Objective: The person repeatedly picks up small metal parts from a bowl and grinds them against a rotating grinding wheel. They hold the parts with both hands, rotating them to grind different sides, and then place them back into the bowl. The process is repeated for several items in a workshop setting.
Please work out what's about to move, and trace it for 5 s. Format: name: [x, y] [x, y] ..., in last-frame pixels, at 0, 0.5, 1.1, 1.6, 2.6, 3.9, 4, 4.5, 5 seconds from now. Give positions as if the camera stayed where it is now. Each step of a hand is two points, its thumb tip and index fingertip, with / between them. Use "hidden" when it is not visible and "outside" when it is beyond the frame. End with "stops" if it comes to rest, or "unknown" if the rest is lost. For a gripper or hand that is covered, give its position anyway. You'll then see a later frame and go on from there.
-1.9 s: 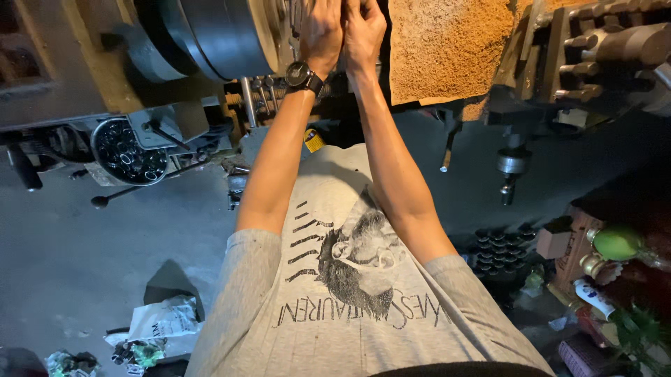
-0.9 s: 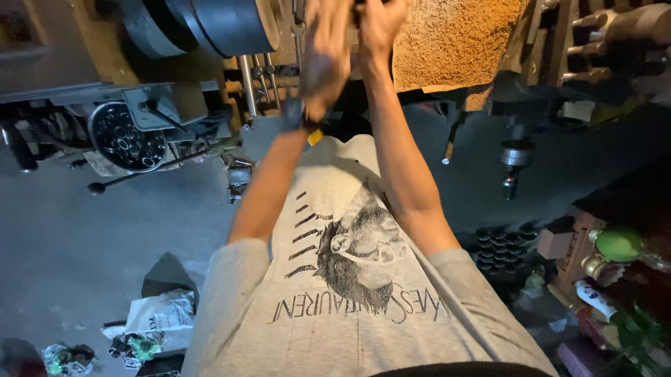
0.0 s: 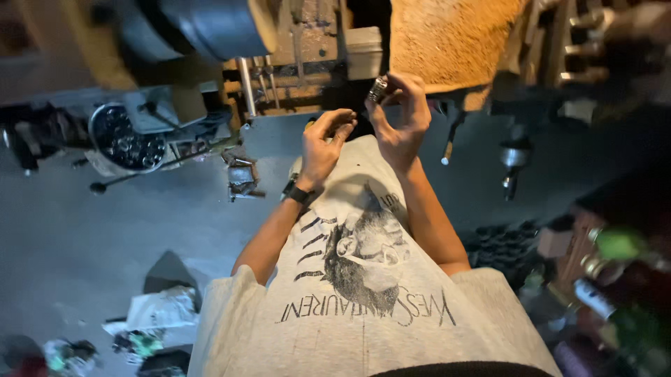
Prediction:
steel bowl of metal rings: hidden hidden hidden outside [306, 155] [266, 57] [278, 56] stops
left hand: [354, 129]/[354, 118] [260, 148]/[262, 150] [80, 148]/[80, 149] outside [279, 217]/[283, 218] [287, 144]/[284, 132] [287, 112]/[286, 100] [288, 67]/[288, 53] [344, 109]/[340, 94]
right hand: [374, 100]/[389, 81] [319, 149]/[321, 126] [352, 157]/[357, 145] [345, 154]/[351, 139] [395, 142]/[378, 142] [304, 83]/[306, 87] [309, 94]/[312, 95] [375, 158]/[373, 158] [348, 103]/[348, 94]

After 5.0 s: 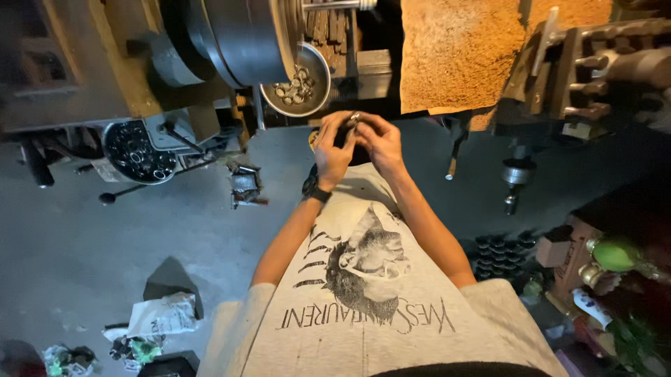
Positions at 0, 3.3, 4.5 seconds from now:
stack of metal rings: [352, 121] hidden outside
right hand: [358, 124]/[358, 115] outside outside

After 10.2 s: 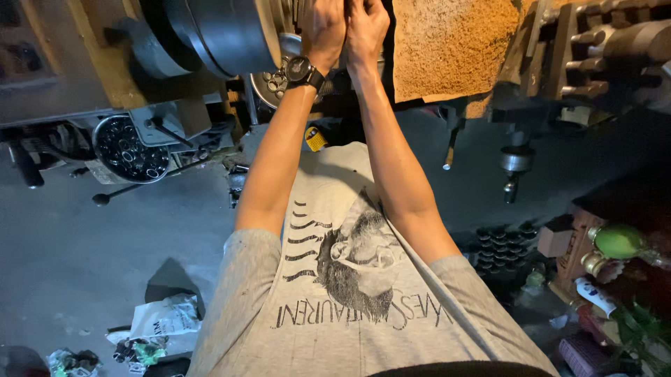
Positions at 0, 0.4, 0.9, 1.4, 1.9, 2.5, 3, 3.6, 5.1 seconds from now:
stack of metal rings: hidden hidden hidden hidden [396, 93] [403, 71] outside stops
right hand: outside outside/[346, 3] outside outside [389, 102]/[405, 80] [394, 71]/[406, 63] outside outside outside

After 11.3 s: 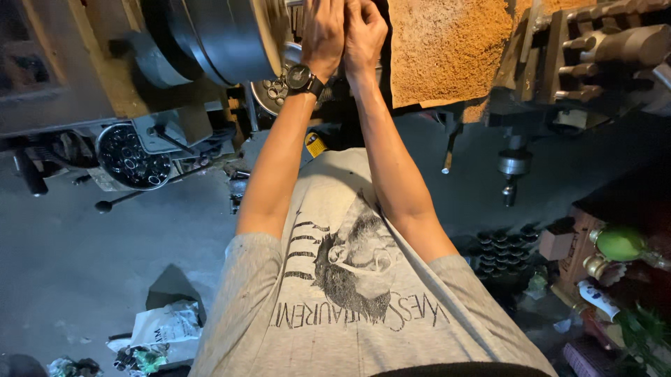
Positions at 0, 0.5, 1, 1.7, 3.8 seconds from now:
right hand: outside outside outside [357, 122]/[367, 102] [353, 152]/[354, 134]

